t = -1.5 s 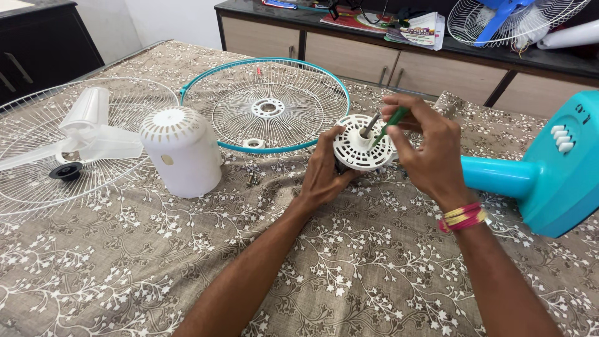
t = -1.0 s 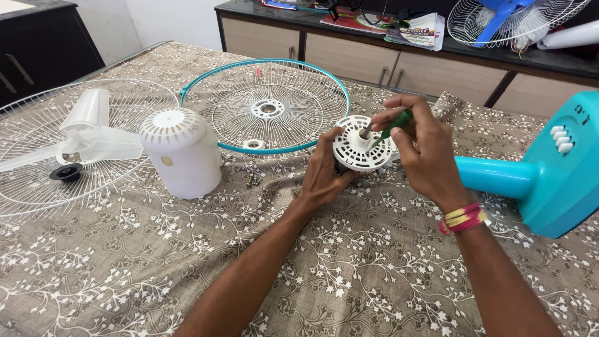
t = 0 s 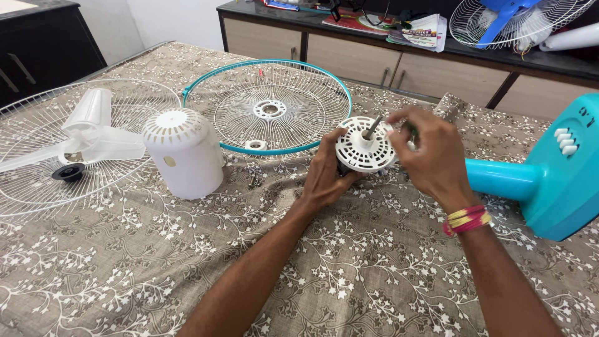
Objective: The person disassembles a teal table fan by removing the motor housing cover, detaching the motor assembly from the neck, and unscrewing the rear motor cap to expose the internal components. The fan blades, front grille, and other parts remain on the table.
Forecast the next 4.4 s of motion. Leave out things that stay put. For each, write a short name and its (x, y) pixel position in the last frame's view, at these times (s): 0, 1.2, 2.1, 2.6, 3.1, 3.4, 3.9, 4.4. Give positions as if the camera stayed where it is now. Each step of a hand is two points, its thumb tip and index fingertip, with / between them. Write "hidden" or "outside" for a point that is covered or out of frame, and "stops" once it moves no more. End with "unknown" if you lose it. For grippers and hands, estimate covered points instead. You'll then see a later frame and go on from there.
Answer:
green-handled screwdriver: (407, 131) (397, 149) (380, 158) stops
right hand: (395, 132)/(392, 127) (368, 154)/(378, 152) (370, 155)/(374, 152) (366, 155)/(372, 151) (370, 154)/(376, 148) (369, 155)/(374, 152) (371, 155)/(377, 150) (369, 156)/(369, 150)

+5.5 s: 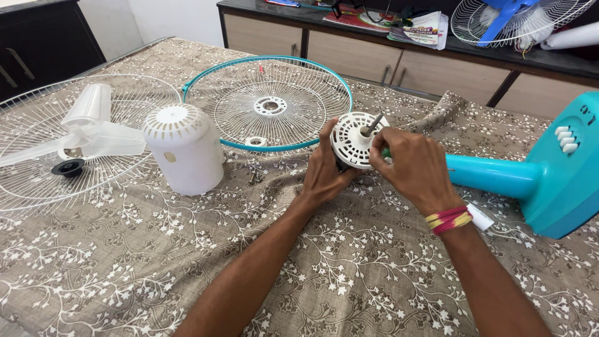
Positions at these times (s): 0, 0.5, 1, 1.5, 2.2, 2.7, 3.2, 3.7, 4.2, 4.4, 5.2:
green-handled screwdriver: (386, 153) (284, 167) (266, 164) (425, 136) (432, 159) (428, 170) (440, 158) (416, 134) (284, 207) (255, 227) (449, 128)
round white slotted motor cover: (359, 140) (366, 138) (362, 140) (362, 139) (368, 146) (393, 114) (402, 90) (334, 132) (236, 195) (218, 206) (223, 217)
metal fan motor with shaft: (343, 164) (347, 162) (341, 163) (342, 161) (346, 163) (358, 151) (360, 153) (366, 163) (366, 166) (367, 166) (375, 177)
left hand: (361, 162)/(336, 121) (363, 167)/(331, 120) (362, 171)/(328, 124) (362, 164)/(329, 119) (362, 168)/(331, 118) (366, 173)/(344, 129) (364, 173)/(346, 132) (366, 182)/(354, 139) (367, 179)/(357, 141) (363, 183)/(357, 144) (369, 193)/(369, 153)
right hand: (371, 151)/(378, 148) (281, 174)/(279, 170) (268, 165)/(261, 160) (402, 130)/(410, 130) (404, 141)/(400, 133) (420, 130)/(418, 135) (435, 116)/(435, 123) (375, 130)/(373, 122) (251, 213)/(247, 198) (222, 247)/(219, 217) (412, 124)/(411, 119)

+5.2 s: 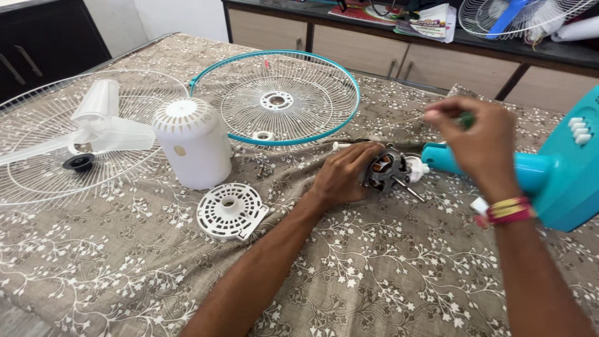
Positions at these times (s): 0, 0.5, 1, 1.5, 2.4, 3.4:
green-handled screwdriver: (465, 121) (450, 152) (428, 166) (444, 162) (438, 194) (430, 193)
left hand: (380, 187)/(380, 146) (378, 186)/(385, 147) (357, 188)/(385, 149) (360, 181)/(363, 140) (361, 153)/(356, 150) (392, 222)/(385, 217)
right hand: (427, 117)/(426, 111) (432, 157)/(431, 153) (414, 168)/(410, 160) (433, 162)/(426, 162) (424, 213)/(424, 210) (419, 221)/(412, 201)

